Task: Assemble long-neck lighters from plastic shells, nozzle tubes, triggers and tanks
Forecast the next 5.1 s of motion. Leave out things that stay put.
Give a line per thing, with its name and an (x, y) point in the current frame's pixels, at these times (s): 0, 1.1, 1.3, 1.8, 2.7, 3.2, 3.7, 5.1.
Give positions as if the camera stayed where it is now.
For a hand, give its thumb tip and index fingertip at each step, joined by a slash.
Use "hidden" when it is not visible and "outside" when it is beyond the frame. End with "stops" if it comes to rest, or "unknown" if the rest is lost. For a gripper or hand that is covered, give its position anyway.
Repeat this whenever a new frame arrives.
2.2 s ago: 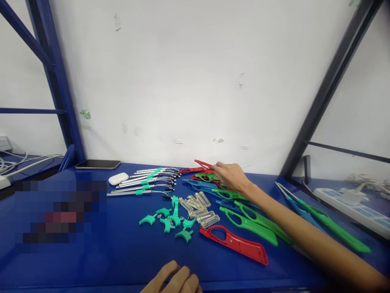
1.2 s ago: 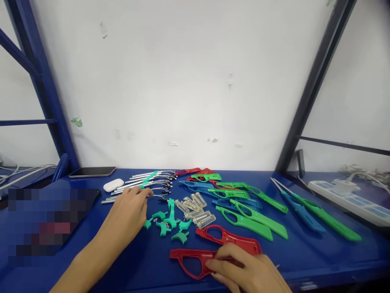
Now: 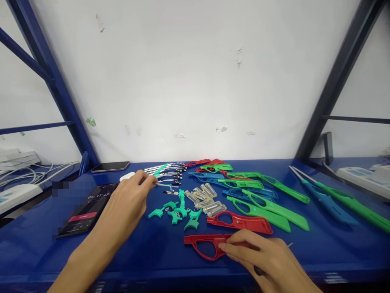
metal nozzle tube with wires: (149, 185) (183, 236) (186, 235) (184, 238) (174, 237) (172, 240) stops
left hand: (151, 184)/(156, 187) (196, 243)/(207, 245) (194, 245)/(211, 241) (185, 238)/(191, 230) (172, 239)/(187, 240) (164, 244)/(188, 242) (160, 245)/(186, 240) (165, 245)/(189, 246)

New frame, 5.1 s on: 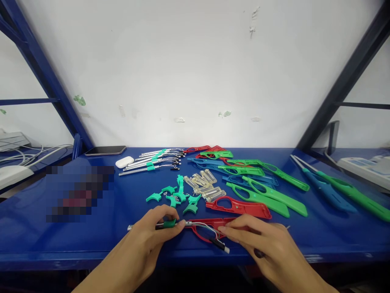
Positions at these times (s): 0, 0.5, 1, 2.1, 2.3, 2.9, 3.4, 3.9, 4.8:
red plastic lighter shell half: (218, 226) (217, 226) (216, 227) (209, 233) (209, 233) (218, 227) stops
small red-handled screwdriver: (265, 247) (265, 250) (265, 247) (259, 197) (260, 195) hidden hidden hidden (292, 244)
left hand: (162, 228)/(187, 229) (168, 231)/(189, 227) (169, 230)/(191, 224) (168, 230)/(190, 226) (168, 230)/(191, 224) (168, 230)/(192, 221) (167, 230)/(189, 227) stops
right hand: (243, 235)/(217, 232) (232, 246)/(220, 228) (234, 227)/(223, 223) (217, 222)/(216, 230) (222, 224)/(215, 230) (228, 226)/(229, 227) (237, 232)/(224, 234) (234, 234)/(219, 225) (246, 240)/(221, 227)

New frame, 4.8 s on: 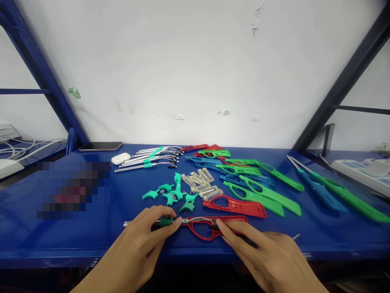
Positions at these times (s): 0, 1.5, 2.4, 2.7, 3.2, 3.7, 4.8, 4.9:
metal nozzle tube with wires: (166, 221) (141, 222) (139, 224) (152, 211) stops
teal plastic trigger: (187, 207) (201, 227) (205, 229) stops
small red-handled screwdriver: (286, 243) (263, 242) (256, 245) (256, 246) (256, 247) (256, 248) (279, 235) (279, 236)
left hand: (163, 228)/(185, 226) (185, 219)/(193, 226) (187, 221)/(197, 228) (178, 222)/(200, 222) (182, 216)/(201, 219) (185, 216)/(201, 219) (200, 231)/(201, 226) (201, 232)/(202, 225)
right hand: (242, 239)/(217, 226) (228, 227)/(222, 225) (222, 231)/(216, 229) (222, 233)/(214, 229) (222, 234)/(215, 228) (222, 234)/(214, 228) (224, 243)/(212, 233) (223, 244)/(213, 234)

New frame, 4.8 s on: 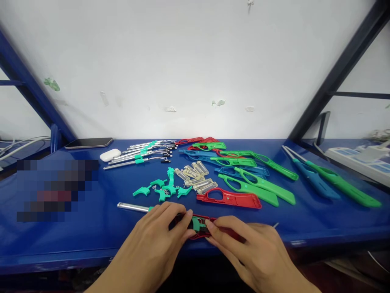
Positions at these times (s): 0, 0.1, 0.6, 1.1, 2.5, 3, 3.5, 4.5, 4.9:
metal nozzle tube with wires: (141, 208) (141, 208) (138, 218) (154, 225) (151, 231) stops
small red-handled screwdriver: (272, 227) (272, 227) (277, 228) (269, 225) hidden (227, 177) (223, 173) hidden hidden
clear plastic fuel tank: (208, 186) (208, 186) (208, 186) (208, 186) (208, 186) (208, 186) (208, 186) (208, 188) (218, 177)
left hand: (191, 227)/(194, 221) (191, 228)/(194, 220) (190, 235)/(197, 218) (167, 228)/(182, 218) (163, 197)/(171, 199) (165, 188)/(174, 191) (161, 187)/(164, 196) (161, 185)/(164, 193) (163, 185)/(163, 194)
right hand: (216, 238)/(205, 228) (216, 238)/(205, 228) (218, 235)/(209, 227) (212, 245)/(196, 221) (232, 191)/(221, 189) (228, 174)/(221, 174) (229, 183)/(222, 183) (214, 186)/(212, 190) (224, 178)/(220, 178)

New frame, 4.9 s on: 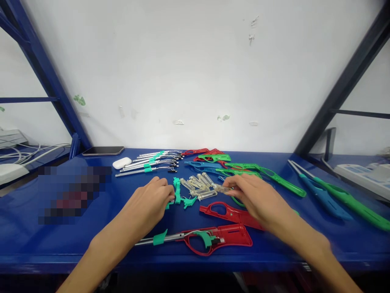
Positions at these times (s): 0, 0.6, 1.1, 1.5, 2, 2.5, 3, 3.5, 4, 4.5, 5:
metal nozzle tube with wires: (160, 238) (160, 238) (160, 238) (160, 238) (160, 238) (160, 238) (160, 238) (160, 238) (160, 238) (160, 238) (127, 244)
clear plastic fuel tank: (224, 189) (227, 196) (227, 195) (223, 211) (222, 212) (222, 211) (220, 213) (219, 215) (219, 211) (232, 203) (247, 240)
left hand: (171, 194)/(170, 203) (168, 200)/(170, 204) (171, 193)/(173, 200) (203, 199)/(203, 205) (210, 201)/(208, 208) (210, 201)/(208, 194) (213, 206)/(214, 204) (212, 207)/(201, 220) (215, 211)/(192, 218) (203, 220)/(208, 222) (192, 241)/(204, 235)
right hand: (230, 190)/(226, 190) (234, 198)/(231, 195) (235, 200)/(226, 190) (224, 215)/(217, 209) (223, 217)/(217, 208) (224, 217)/(218, 208) (232, 215)/(215, 201) (231, 213)/(215, 203) (231, 210)/(215, 203) (231, 209)/(223, 199) (216, 227)/(210, 227)

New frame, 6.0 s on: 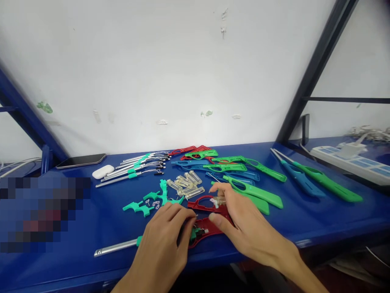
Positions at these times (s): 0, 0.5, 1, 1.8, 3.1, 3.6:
clear plastic fuel tank: (219, 201) (212, 212) (211, 219) (211, 220) stops
left hand: (189, 217)/(197, 220) (194, 218)/(201, 222) (196, 221)/(202, 226) (196, 220)/(204, 224) (194, 224)/(205, 228) (196, 224)/(204, 231)
right hand: (210, 212)/(209, 194) (212, 206)/(212, 216) (209, 207)/(218, 226) (209, 207)/(217, 226) (207, 210)/(215, 228) (208, 210)/(216, 230)

